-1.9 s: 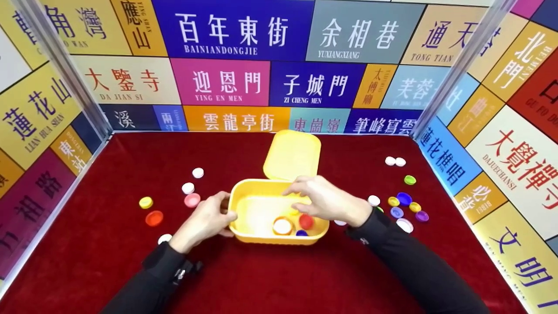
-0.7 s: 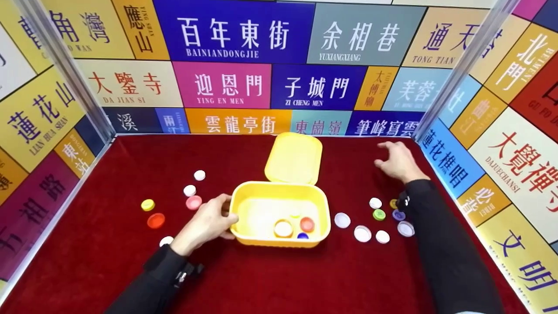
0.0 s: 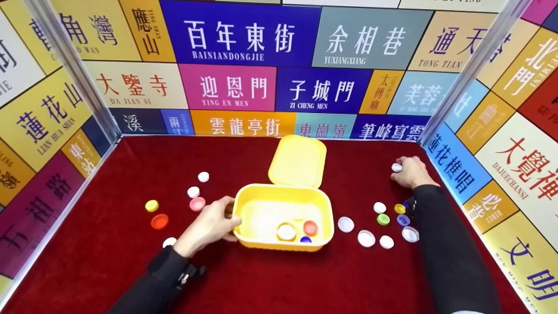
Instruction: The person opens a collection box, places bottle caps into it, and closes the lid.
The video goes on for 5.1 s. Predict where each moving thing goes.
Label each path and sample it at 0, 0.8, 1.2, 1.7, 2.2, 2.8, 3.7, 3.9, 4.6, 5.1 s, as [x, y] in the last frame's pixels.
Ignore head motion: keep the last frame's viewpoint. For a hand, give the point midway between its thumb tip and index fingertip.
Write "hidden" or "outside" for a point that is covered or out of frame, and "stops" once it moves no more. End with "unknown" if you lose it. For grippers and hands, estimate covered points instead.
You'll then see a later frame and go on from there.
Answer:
small white bottle cap: hidden [395, 170] [362, 164] [315, 194] [299, 225] stops
right hand: [401, 166] [397, 165] [365, 160] [319, 191] [304, 213] [308, 203] [342, 174] [351, 166] [383, 157] [387, 167]

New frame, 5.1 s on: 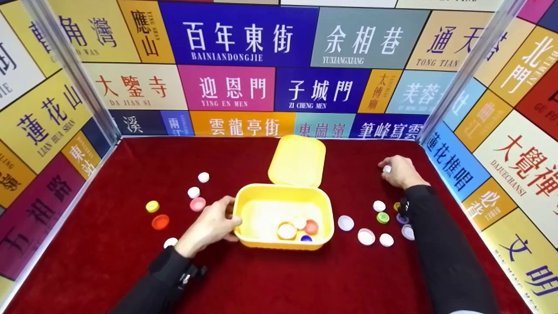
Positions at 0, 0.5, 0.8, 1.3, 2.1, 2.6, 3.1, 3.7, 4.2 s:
small white bottle cap: [386, 168] [384, 168] [368, 166] [334, 180] [309, 212] stops
right hand: [386, 166] [384, 162] [370, 161] [333, 176] [309, 209] [310, 207] [312, 203] [335, 189] [347, 208]

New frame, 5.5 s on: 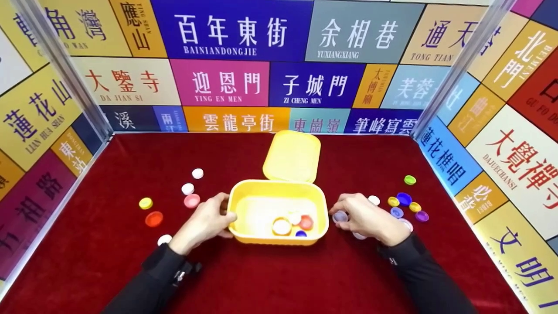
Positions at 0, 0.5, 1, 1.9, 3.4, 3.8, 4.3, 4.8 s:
translucent bottle cap: [340, 216] [341, 205] [314, 199] [295, 210] hidden hidden hidden hidden
right hand: [338, 215] [339, 202] [313, 197] [294, 204] [367, 160] [390, 162] [401, 168] [402, 172]

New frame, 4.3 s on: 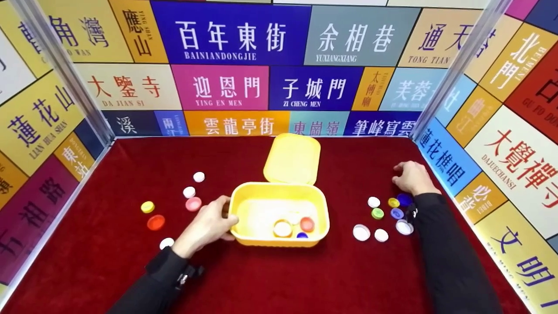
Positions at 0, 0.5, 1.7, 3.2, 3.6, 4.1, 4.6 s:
green bottle cap: hidden hidden [325, 186] [298, 227] stops
right hand: [400, 169] [401, 174] [322, 183] [304, 211] [319, 197] [348, 181] [366, 185]

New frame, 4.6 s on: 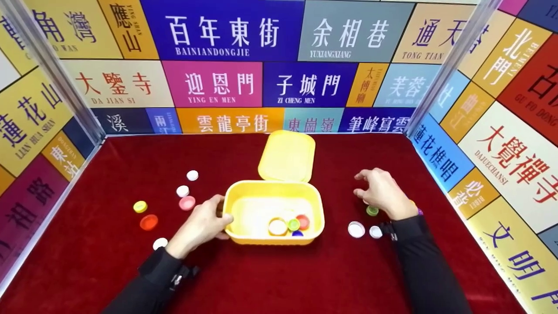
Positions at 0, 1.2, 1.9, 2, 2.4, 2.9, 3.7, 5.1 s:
small white bottle cap: [366, 200] [363, 198] [351, 188] [345, 187] [320, 191] [279, 216] [274, 224] hidden
right hand: [360, 182] [365, 192] [350, 182] [345, 182] [318, 188] [278, 215] [274, 216] [344, 200]

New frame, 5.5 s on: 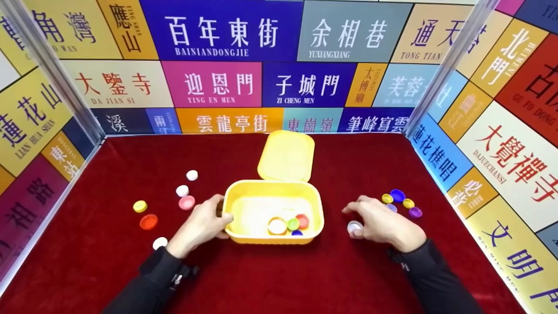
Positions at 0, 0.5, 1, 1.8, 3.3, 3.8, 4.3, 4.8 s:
wide white bottle cap: [355, 228] [353, 226] [352, 221] [296, 193] [262, 215] stops
right hand: [352, 219] [354, 222] [351, 217] [297, 194] [270, 193] [304, 173] [346, 172] [382, 174]

